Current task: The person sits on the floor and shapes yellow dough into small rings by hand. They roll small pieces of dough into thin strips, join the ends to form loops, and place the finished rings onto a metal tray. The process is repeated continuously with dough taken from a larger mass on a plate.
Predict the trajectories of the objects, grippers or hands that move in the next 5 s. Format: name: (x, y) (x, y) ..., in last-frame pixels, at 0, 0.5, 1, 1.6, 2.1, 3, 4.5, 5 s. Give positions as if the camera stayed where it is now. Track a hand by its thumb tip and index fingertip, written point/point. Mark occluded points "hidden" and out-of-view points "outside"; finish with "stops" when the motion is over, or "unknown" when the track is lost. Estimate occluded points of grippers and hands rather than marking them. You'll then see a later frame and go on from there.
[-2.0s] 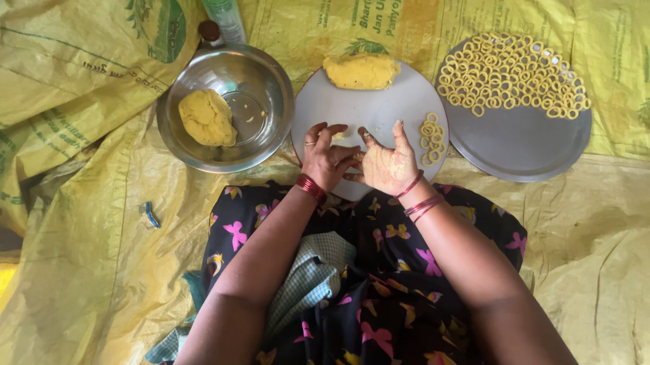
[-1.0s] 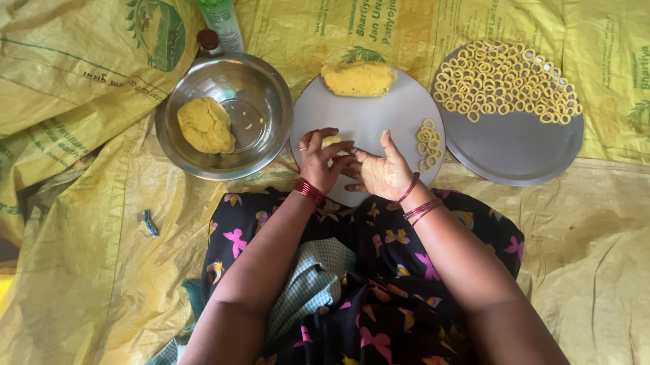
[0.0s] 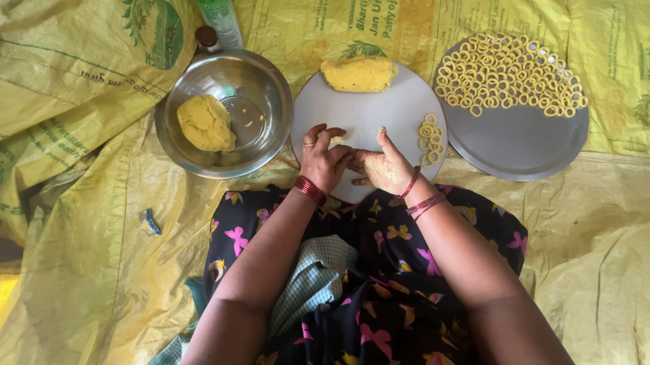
left hand: (348, 157)/(350, 151) (324, 136)/(328, 138) (348, 157)/(347, 151) (349, 156)/(346, 146) (339, 141)/(336, 144) (337, 144)/(339, 144) (355, 163)/(352, 158) (363, 169)/(360, 150)
right hand: (385, 130)/(339, 155) (397, 123)/(344, 146) (403, 120)/(346, 143) (408, 119)/(350, 145) (410, 118)/(353, 147) (413, 117)/(353, 144) (425, 114)/(370, 114) (424, 114)/(366, 117)

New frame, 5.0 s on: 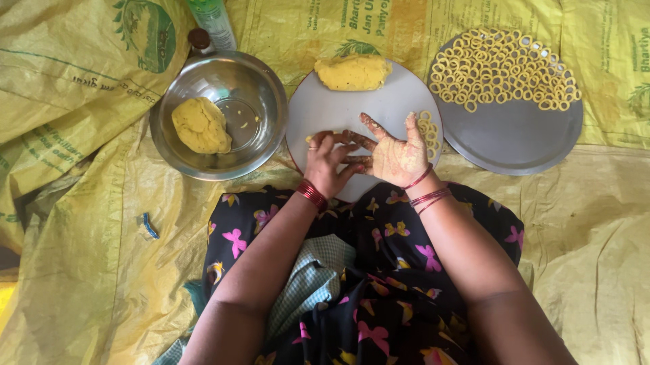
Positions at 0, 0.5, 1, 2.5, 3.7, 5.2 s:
left hand: (358, 167)/(355, 148) (348, 149)/(349, 143) (351, 161)/(355, 153) (347, 156)/(349, 152) (340, 151)/(341, 149) (367, 171)/(366, 156)
right hand: (417, 110)/(359, 115) (406, 113)/(350, 120) (397, 120)/(342, 129) (399, 117)/(345, 126) (406, 113)/(350, 121) (403, 117)/(350, 127)

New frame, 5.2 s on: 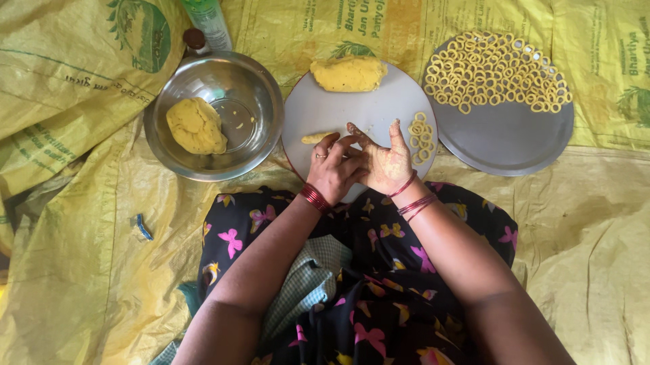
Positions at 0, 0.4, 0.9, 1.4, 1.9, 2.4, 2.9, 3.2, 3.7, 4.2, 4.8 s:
left hand: (364, 172)/(364, 158) (357, 173)/(359, 164) (353, 163)/(351, 159) (347, 159)/(347, 155) (326, 147)/(330, 145) (338, 148)/(336, 144) (350, 162)/(349, 152) (339, 143)/(339, 149) (352, 166)/(353, 157) (350, 164)/(353, 151) (349, 165)/(347, 157)
right hand: (401, 119)/(348, 128) (388, 124)/(339, 132) (381, 129)/(338, 130) (378, 126)/(338, 125) (401, 117)/(349, 115) (410, 114)/(356, 110) (420, 109)/(364, 106) (416, 110)/(360, 109) (418, 114)/(371, 110) (416, 114)/(371, 107) (409, 115)/(360, 110)

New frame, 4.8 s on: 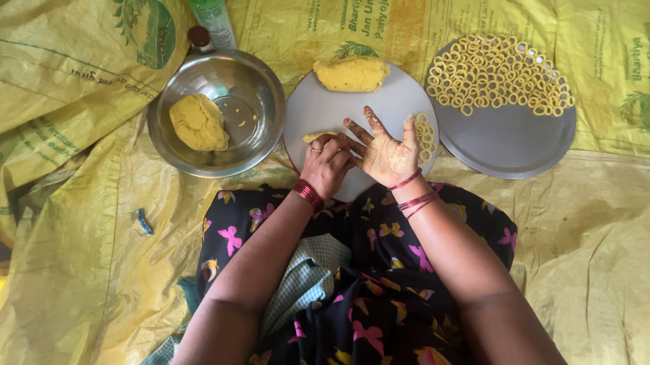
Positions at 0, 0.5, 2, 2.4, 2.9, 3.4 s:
left hand: (353, 164)/(351, 156) (378, 170)/(373, 152) (333, 143)/(352, 144) (330, 144)/(349, 141) (327, 140)/(348, 137) (311, 124)/(349, 126)
right hand: (414, 115)/(364, 109) (370, 124)/(341, 129) (342, 141)/(342, 132) (340, 143)/(344, 133) (338, 144)/(343, 132) (390, 117)/(385, 124)

